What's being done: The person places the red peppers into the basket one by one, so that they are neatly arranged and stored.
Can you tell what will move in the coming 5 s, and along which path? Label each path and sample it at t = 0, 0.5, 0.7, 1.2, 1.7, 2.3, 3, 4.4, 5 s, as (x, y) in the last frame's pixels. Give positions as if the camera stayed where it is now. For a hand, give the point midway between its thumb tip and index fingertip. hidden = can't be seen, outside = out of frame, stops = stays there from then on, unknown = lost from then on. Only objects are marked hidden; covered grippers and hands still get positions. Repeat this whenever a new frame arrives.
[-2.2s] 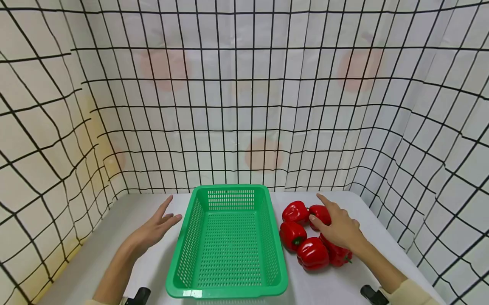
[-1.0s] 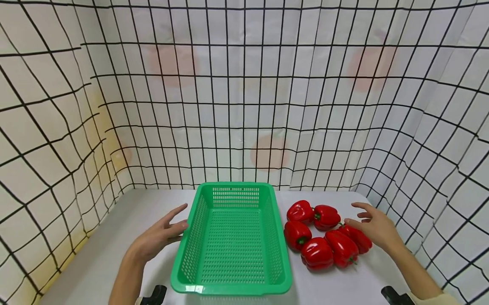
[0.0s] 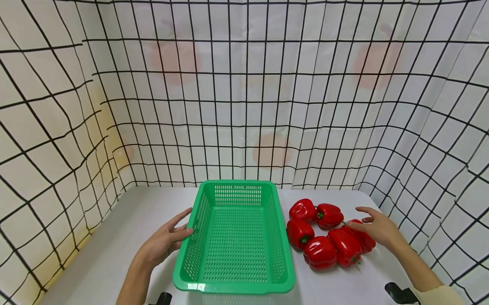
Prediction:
red bell pepper: (360, 236) (360, 236) (360, 236) (360, 236) (359, 235) (357, 235) (358, 231) (328, 190) (300, 186)
right hand: (355, 215) (354, 220) (354, 220) (354, 224) (356, 226) (352, 223) (354, 219) (331, 185) (305, 181)

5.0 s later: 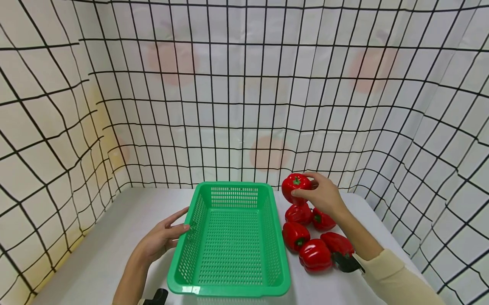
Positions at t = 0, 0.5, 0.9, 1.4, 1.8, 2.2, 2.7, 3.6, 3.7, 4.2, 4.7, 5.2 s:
red bell pepper: (296, 188) (262, 185) (241, 184) (224, 186) (219, 192) (218, 197) (219, 200) (218, 205) stops
right hand: (301, 183) (267, 179) (246, 179) (230, 181) (225, 187) (224, 192) (224, 196) (223, 199) stops

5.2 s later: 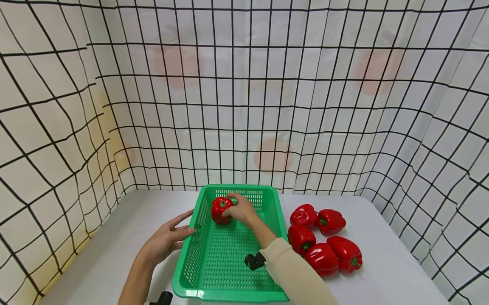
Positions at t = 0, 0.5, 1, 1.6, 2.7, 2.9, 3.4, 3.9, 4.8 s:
right hand: (228, 205) (229, 200) (236, 195) (268, 189) (329, 213) (337, 218) (348, 234) (351, 245) (349, 246)

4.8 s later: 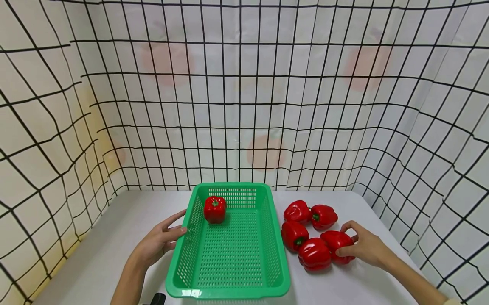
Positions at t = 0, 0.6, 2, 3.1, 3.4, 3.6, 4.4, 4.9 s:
red bell pepper: (338, 247) (339, 242) (336, 238) (317, 201) (299, 194) (287, 190) (251, 192) (249, 197)
right hand: (341, 240) (341, 232) (335, 230) (318, 196) (300, 186) (289, 183) (255, 184) (252, 190)

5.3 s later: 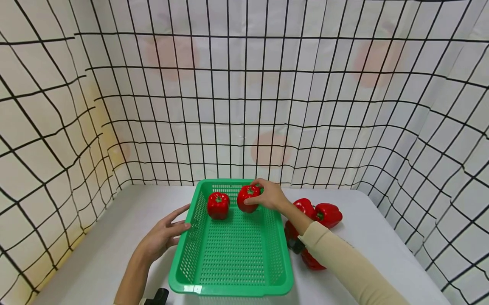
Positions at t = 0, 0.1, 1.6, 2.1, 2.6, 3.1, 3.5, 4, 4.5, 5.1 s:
right hand: (252, 193) (251, 194) (250, 199) (250, 199) (251, 198) (254, 194) (269, 192) (294, 207) (314, 232) (327, 248)

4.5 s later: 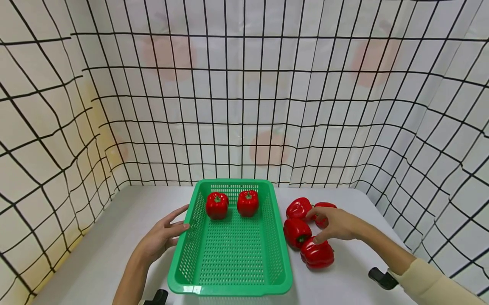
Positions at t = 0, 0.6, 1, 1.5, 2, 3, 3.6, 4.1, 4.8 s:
red bell pepper: (317, 252) (317, 252) (316, 252) (319, 252) (322, 249) (306, 207) (284, 196) (264, 191) (236, 192)
right hand: (313, 231) (326, 247) (326, 249) (328, 249) (329, 245) (311, 204) (291, 193) (266, 185) (233, 185)

